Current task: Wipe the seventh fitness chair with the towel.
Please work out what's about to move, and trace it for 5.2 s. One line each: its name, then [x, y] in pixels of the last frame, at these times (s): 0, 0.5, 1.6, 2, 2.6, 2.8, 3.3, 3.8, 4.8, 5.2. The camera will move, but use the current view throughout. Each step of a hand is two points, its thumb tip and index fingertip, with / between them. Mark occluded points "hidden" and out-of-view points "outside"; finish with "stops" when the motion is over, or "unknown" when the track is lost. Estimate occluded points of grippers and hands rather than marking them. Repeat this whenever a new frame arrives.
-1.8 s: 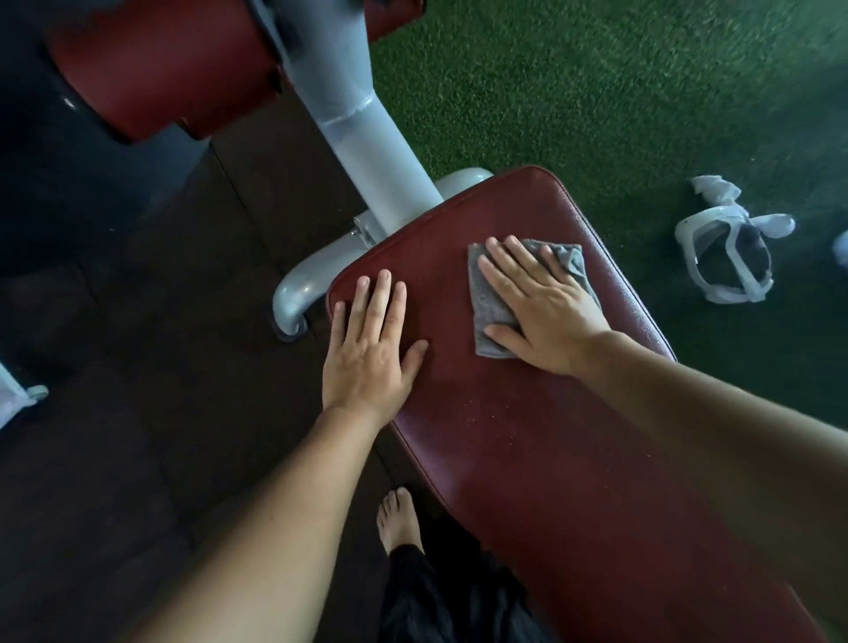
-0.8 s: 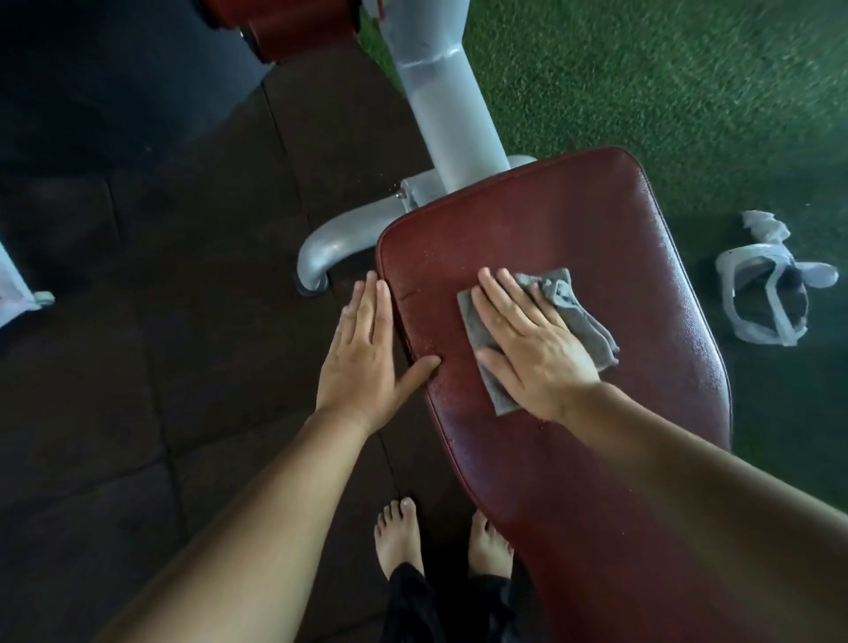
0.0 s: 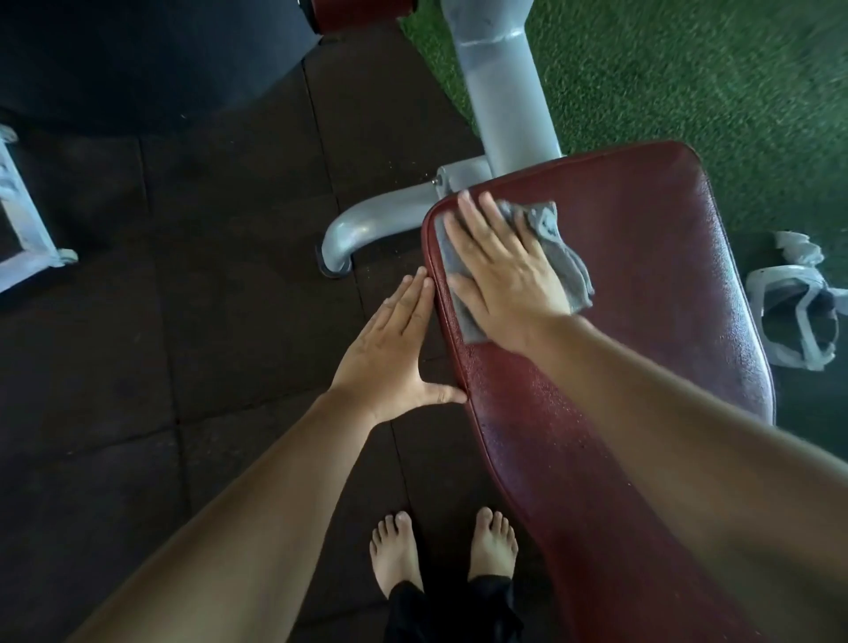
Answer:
grey towel: [511, 270] [506, 287] [559, 444] [576, 476] [654, 407] [649, 421] [678, 438] [696, 470] [730, 529] [713, 541]
left hand: [471, 392]/[423, 274] [466, 396]/[421, 280] [492, 475]/[443, 355] [499, 476]/[443, 356] [511, 413]/[496, 335] [543, 395]/[541, 322] [615, 379]/[639, 317] [631, 381]/[664, 324] [646, 431]/[696, 390] [647, 432]/[696, 391]
right hand: [455, 272]/[456, 213] [450, 306]/[455, 245] [501, 448]/[496, 386] [518, 472]/[530, 409] [595, 386]/[627, 331] [603, 392]/[649, 350] [631, 410]/[679, 372] [646, 428]/[700, 396] [719, 475]/[773, 472] [710, 486]/[769, 499]

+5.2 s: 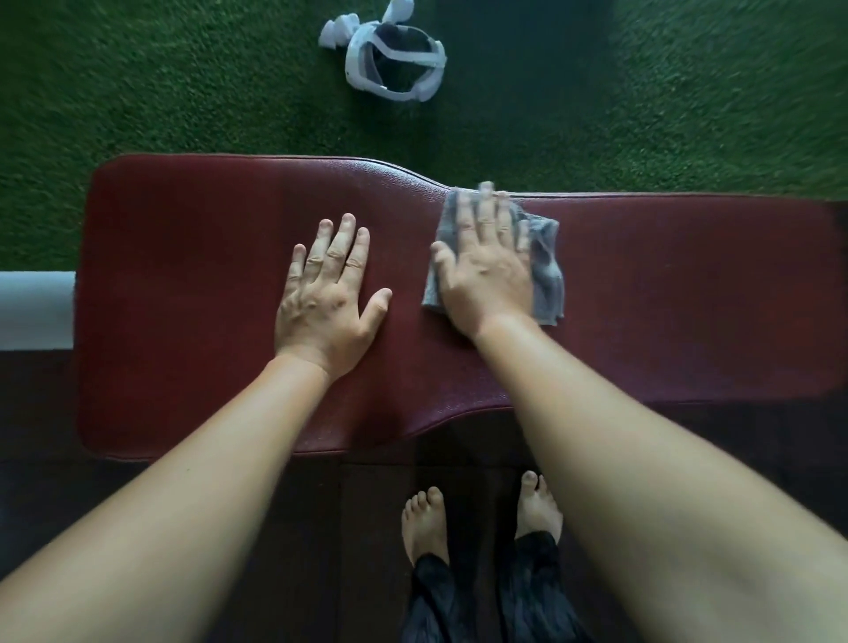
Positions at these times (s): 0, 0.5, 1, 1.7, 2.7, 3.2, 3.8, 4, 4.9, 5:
grey towel: [494, 257] [484, 323] [469, 375] [627, 307] [706, 290] [783, 250] [821, 297] [831, 277] [720, 360] [802, 346]
left hand: [381, 287]/[355, 230] [381, 288]/[354, 229] [381, 287]/[354, 228] [480, 284]/[467, 219] [585, 279]/[578, 222] stops
right hand: [443, 246]/[470, 196] [439, 314]/[463, 258] [415, 376]/[432, 317] [578, 287]/[593, 236] [672, 261]/[689, 213] [741, 222]/[768, 188] [770, 283]/[793, 238] [790, 257]/[811, 214] [696, 341]/[723, 294] [767, 322]/[802, 292]

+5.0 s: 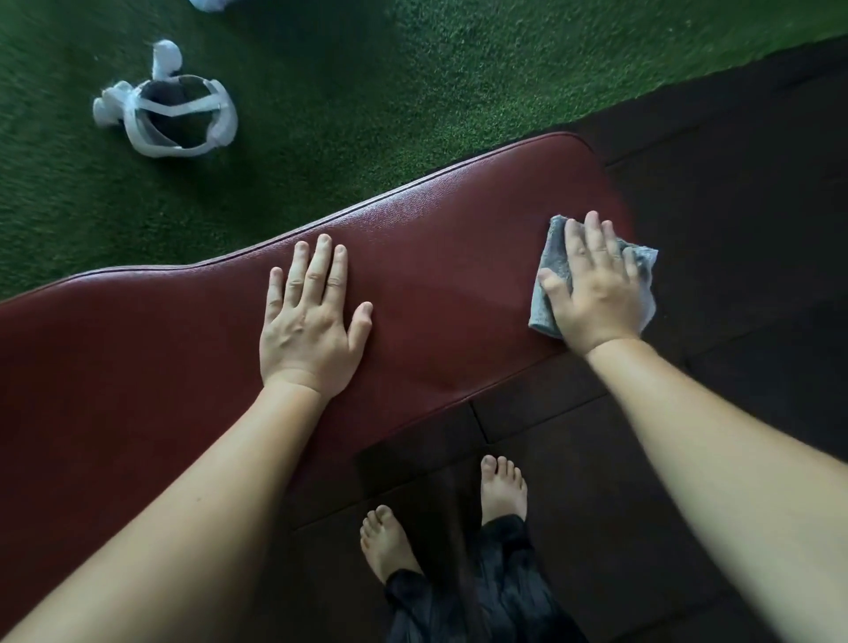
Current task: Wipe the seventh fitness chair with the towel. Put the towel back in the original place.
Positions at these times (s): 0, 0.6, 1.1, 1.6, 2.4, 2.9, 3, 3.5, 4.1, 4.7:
grey towel: [591, 280] [452, 260] [353, 290] [342, 346] [347, 344] [337, 383] [338, 390] [332, 384] [56, 582] hidden
left hand: [359, 303]/[328, 248] [328, 302]/[300, 247] [260, 324]/[236, 268] [253, 330]/[230, 278] [271, 311]/[276, 305] [276, 415]/[283, 402] [286, 428]/[290, 412] [308, 386]/[294, 369] outside/[79, 606] unknown
right hand: [550, 271]/[577, 225] [393, 261]/[414, 203] [293, 324]/[299, 261] [281, 354]/[295, 291] [359, 302]/[362, 284] [396, 407]/[389, 398] [384, 412]/[392, 401] [340, 388]/[359, 374] outside/[116, 418] unknown

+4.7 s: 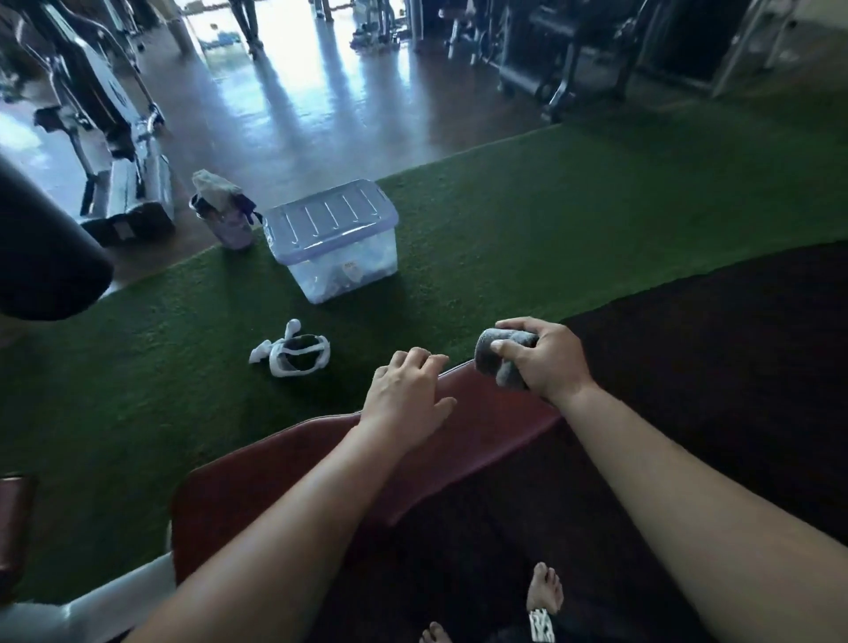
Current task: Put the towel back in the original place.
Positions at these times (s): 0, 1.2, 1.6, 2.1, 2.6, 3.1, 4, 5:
grey towel: [504, 357] outside outside outside outside outside outside outside
left hand: [460, 395]/[452, 354] outside outside outside outside outside outside outside
right hand: [501, 345]/[503, 332] outside outside outside outside outside outside outside

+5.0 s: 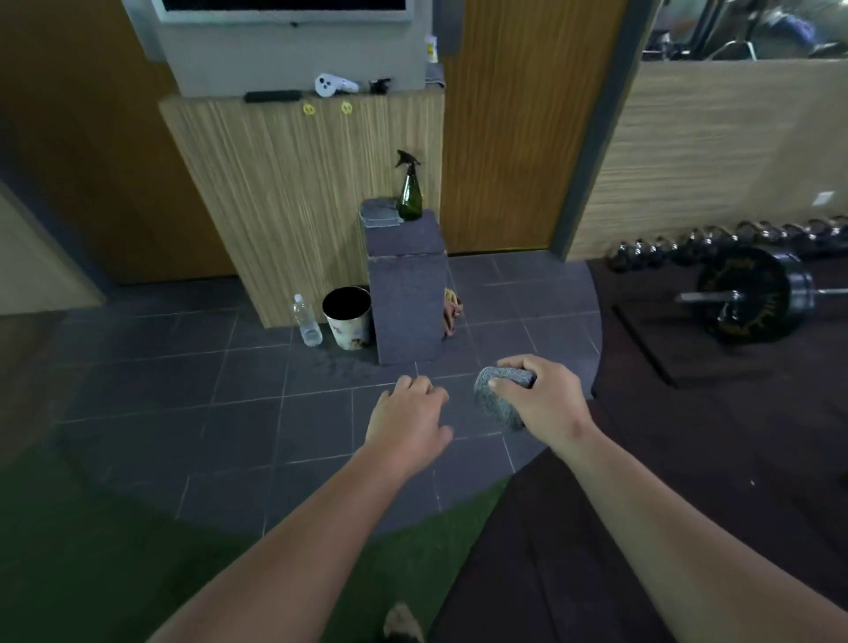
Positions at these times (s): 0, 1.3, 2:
grey towel: [502, 394] [411, 173] [410, 224]
left hand: [447, 411]/[442, 383] [400, 163]/[397, 167] [395, 214]/[392, 219]
right hand: [491, 367]/[493, 357] [421, 168]/[421, 180] [420, 219]/[423, 218]

